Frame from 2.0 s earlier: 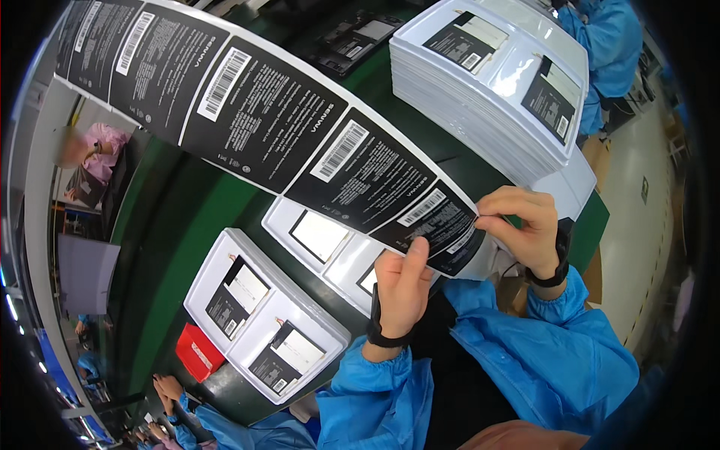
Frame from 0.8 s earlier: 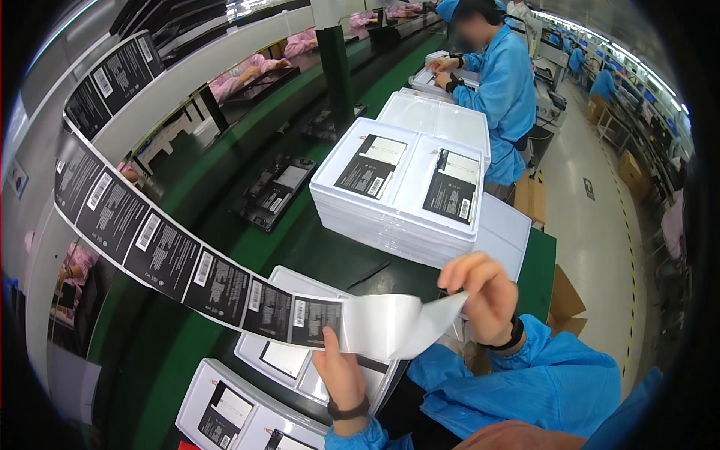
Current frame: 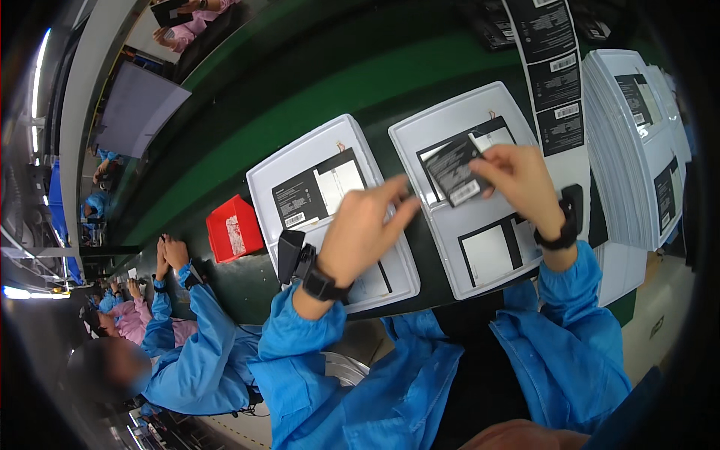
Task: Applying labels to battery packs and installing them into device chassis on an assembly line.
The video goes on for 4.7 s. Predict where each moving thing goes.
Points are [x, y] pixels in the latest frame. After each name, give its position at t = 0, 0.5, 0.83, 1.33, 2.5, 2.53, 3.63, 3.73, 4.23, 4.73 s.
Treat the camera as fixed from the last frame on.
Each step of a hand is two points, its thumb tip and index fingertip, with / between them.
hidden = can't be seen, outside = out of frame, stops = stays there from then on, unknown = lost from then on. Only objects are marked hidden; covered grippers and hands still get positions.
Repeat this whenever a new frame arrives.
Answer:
long strip of black barcode labels: [555, 79] [555, 79] [555, 79] [555, 79] [473, 6] [474, 6] [570, 179] stops
black barcode label: [560, 128] [560, 128] [560, 128] [560, 128] [562, 193] [566, 192] [493, 258] [487, 256] [485, 253] [493, 243]
black barcode label: [555, 82] [555, 82] [555, 82] [555, 82] [552, 130] [551, 127] hidden hidden hidden hidden
black barcode label: hidden hidden hidden [523, 47] [493, 47] [492, 46] hidden hidden hidden hidden
left hand: [413, 205]/[409, 187] [414, 195]/[420, 177] [412, 202]/[432, 179] [519, 220]/[505, 146] [537, 135]/[539, 125] [536, 132]/[536, 118] [456, 290]/[457, 267] [455, 285]/[460, 264] [451, 282]/[456, 263] [492, 292]/[497, 253]
right hand: [475, 166]/[475, 168] [465, 161]/[469, 170] [469, 160]/[474, 162] [599, 160]/[606, 141] [582, 175]/[582, 167] [583, 176]/[586, 170] [512, 255]/[513, 261] [507, 250]/[508, 257] [505, 247]/[507, 257] [560, 207]/[568, 192]

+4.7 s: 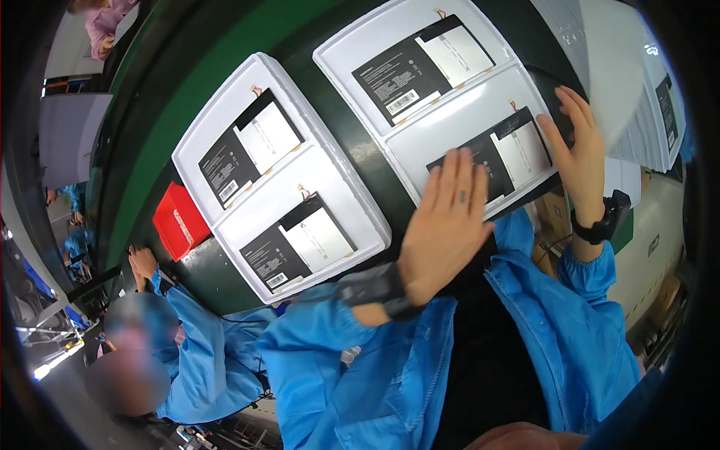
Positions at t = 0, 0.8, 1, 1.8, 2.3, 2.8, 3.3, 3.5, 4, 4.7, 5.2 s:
long strip of black barcode labels: [574, 45] [574, 45] [574, 45] outside outside outside outside outside stops
black barcode label: [402, 81] [391, 81] [256, 107] [218, 178] stops
black barcode label: [472, 169] [468, 198] [344, 236] [266, 263] stops
black barcode label: hidden outside outside [573, 39] [626, 177] [625, 181] hidden [567, 119] [415, 138] [393, 92] [394, 87]
black barcode label: hidden hidden hidden outside [628, 118] [601, 118] [531, 45] [525, 7] stops
black barcode label: hidden hidden hidden outside [562, 15] [550, 21] outside outside stops
white tray with two batteries: [448, 108] [455, 111] [319, 137] [269, 188] stops
left hand: [482, 228]/[479, 180] [376, 162]/[363, 164] [250, 211]/[253, 219] [438, 129]/[368, 42] [579, 114]/[581, 110] [557, 124]/[551, 99] [516, 100]/[487, 66] [511, 181]/[499, 122] [374, 158]/[380, 154] [362, 134]/[356, 114] [393, 134]/[384, 99]
right hand: [548, 117]/[554, 99] [570, 119]/[567, 105] [479, 145]/[477, 129] [591, 73]/[590, 70] [610, 171]/[621, 151] [606, 159]/[609, 151] [659, 195]/[665, 195] [589, 178]/[592, 159] [447, 131]/[454, 124] [425, 82]/[430, 89] [496, 86]/[490, 73]

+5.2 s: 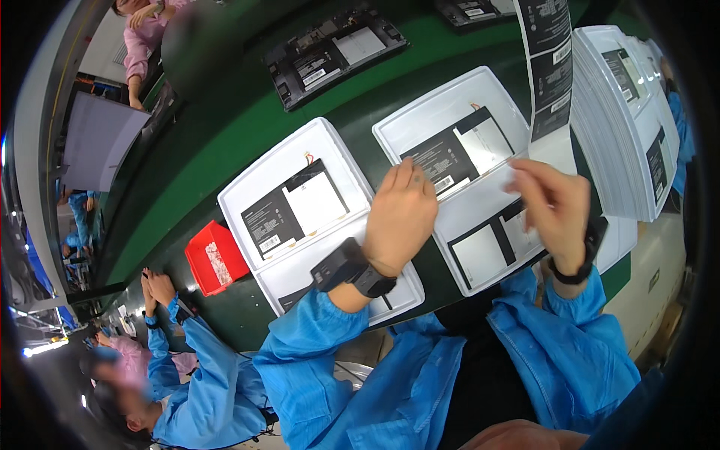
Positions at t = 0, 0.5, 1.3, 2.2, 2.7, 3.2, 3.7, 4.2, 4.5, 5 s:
long strip of black barcode labels: [550, 84] [511, 28] [494, 17] [567, 163] stops
black barcode label: [441, 164] [441, 164] [441, 164] [441, 164] [441, 164] [441, 164] [441, 164] [447, 167] [319, 194] [255, 242]
black barcode label: [550, 118] [549, 150] [577, 178] [484, 311] [483, 255] [480, 252] [475, 243] [487, 257] [396, 302] [318, 319]
black barcode label: [551, 88] [561, 98] [575, 112] [601, 98] stops
white tray with two batteries: [467, 189] [467, 189] [467, 189] [467, 189] [467, 189] [467, 189] [467, 189] [491, 189] [376, 205] [305, 243]
left hand: [431, 204]/[427, 172] [549, 102]/[553, 112] [528, 92]/[536, 98] [476, 300]/[480, 292] [449, 289]/[450, 268] [444, 285]/[449, 266] [513, 294]/[502, 250] [438, 230]/[425, 234] [307, 272]/[303, 270] [266, 295]/[267, 306]
right hand: [522, 173]/[518, 160] [570, 124]/[567, 114] [602, 169]/[607, 163] [509, 288]/[511, 278] [503, 245]/[504, 247] [502, 242]/[502, 245] [557, 188]/[562, 172] [576, 187]/[574, 177] [497, 223]/[498, 213] [404, 252]/[403, 232]

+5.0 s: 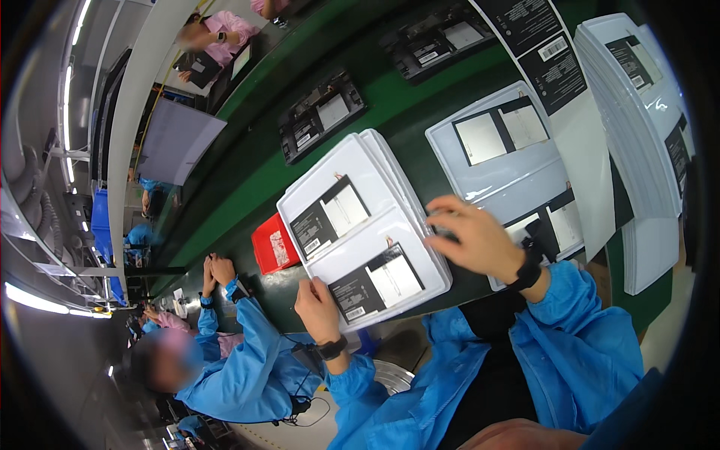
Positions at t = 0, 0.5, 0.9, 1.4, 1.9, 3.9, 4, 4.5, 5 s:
long strip of black barcode labels: [557, 84] [557, 84] [476, 6] [479, 0] [499, 9] [499, 9] outside outside [576, 38]
black barcode label: [313, 229] [323, 215] stops
black barcode label: [554, 74] [554, 74] [551, 115] [567, 129] [519, 139] [508, 124] stops
black barcode label: [524, 22] [524, 22] [498, 37] [510, 39] outside outside [531, 31] [530, 35] [619, 13]
white tray with two batteries: [358, 238] [362, 234] [364, 221] stops
left hand: [317, 279]/[317, 289] [321, 266]/[312, 264] [507, 58]/[517, 50] [520, 50]/[534, 51] [501, 177]/[509, 152] [446, 62]/[480, 24] outside outside outside
right hand: [435, 240]/[435, 224] [587, 73]/[592, 55] [563, 75]/[558, 62] [579, 87]/[581, 76] [568, 177]/[568, 165] [625, 66]/[620, 34] outside outside unknown

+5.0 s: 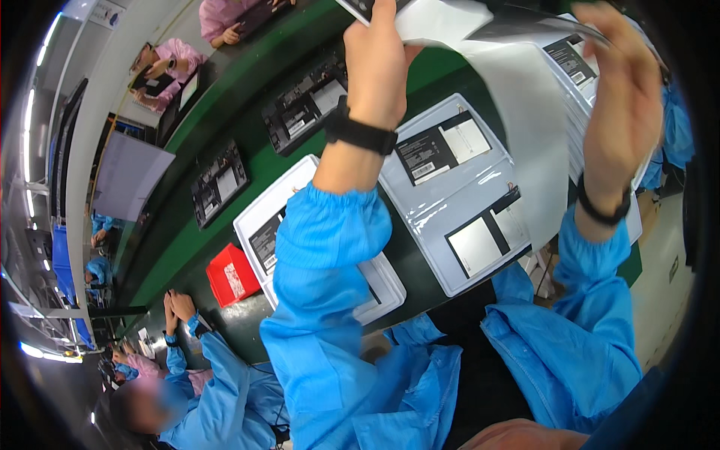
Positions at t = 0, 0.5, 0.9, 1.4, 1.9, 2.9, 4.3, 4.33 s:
long strip of black barcode labels: [495, 56] [507, 92] stops
black barcode label: [534, 25] [472, 271] [494, 252] [484, 243] [484, 241] [473, 249] stops
left hand: outside/[422, 6] [472, 263]/[470, 271] [474, 288]/[474, 258] [462, 277]/[456, 255] [462, 274]/[461, 247] [501, 321]/[503, 275] [459, 227]/[447, 171] [458, 223]/[443, 168]
right hand: [607, 54]/[594, 30] [520, 245]/[523, 214] [506, 244]/[506, 245] [502, 233]/[499, 242] [499, 233]/[497, 240] [514, 241]/[505, 228] [503, 251]/[503, 241] [502, 253]/[503, 241]

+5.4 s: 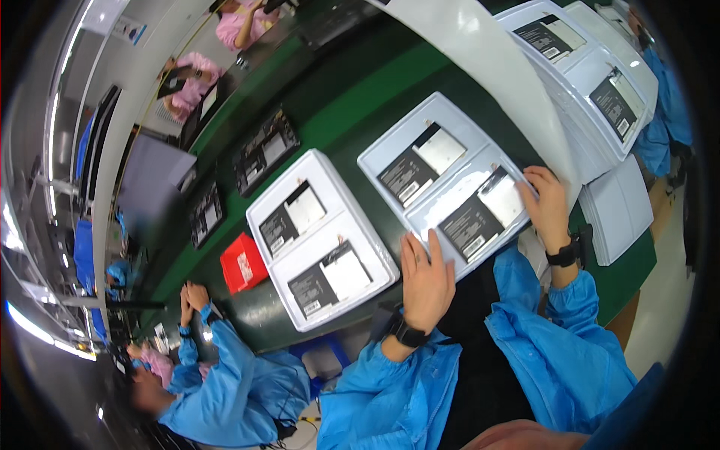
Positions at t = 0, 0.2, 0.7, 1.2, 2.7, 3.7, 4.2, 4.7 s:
black barcode label: [407, 178] [396, 182] [280, 218] [276, 235] [320, 202] stops
black barcode label: [470, 227] [469, 230] [337, 279] [313, 291] [366, 266] stops
white tray with two batteries: [448, 186] [438, 194] [310, 238] [307, 244] [362, 215] stops
open black tablet chassis: [207, 214] [207, 214] [207, 214] [207, 214] [214, 221] [256, 155] [261, 145] [259, 130]
left hand: [449, 263]/[428, 234] [431, 263]/[426, 229] [305, 305]/[288, 277] [299, 303]/[281, 284] [211, 233]/[194, 239] [238, 166]/[222, 176] [246, 154]/[253, 162] [232, 143]/[241, 140]
right hand: [525, 186]/[528, 179] [528, 184]/[527, 180] [411, 228]/[409, 219] [383, 257]/[365, 234] [527, 221]/[527, 218] [436, 209]/[434, 204] [542, 188]/[555, 173] [512, 187]/[508, 177]

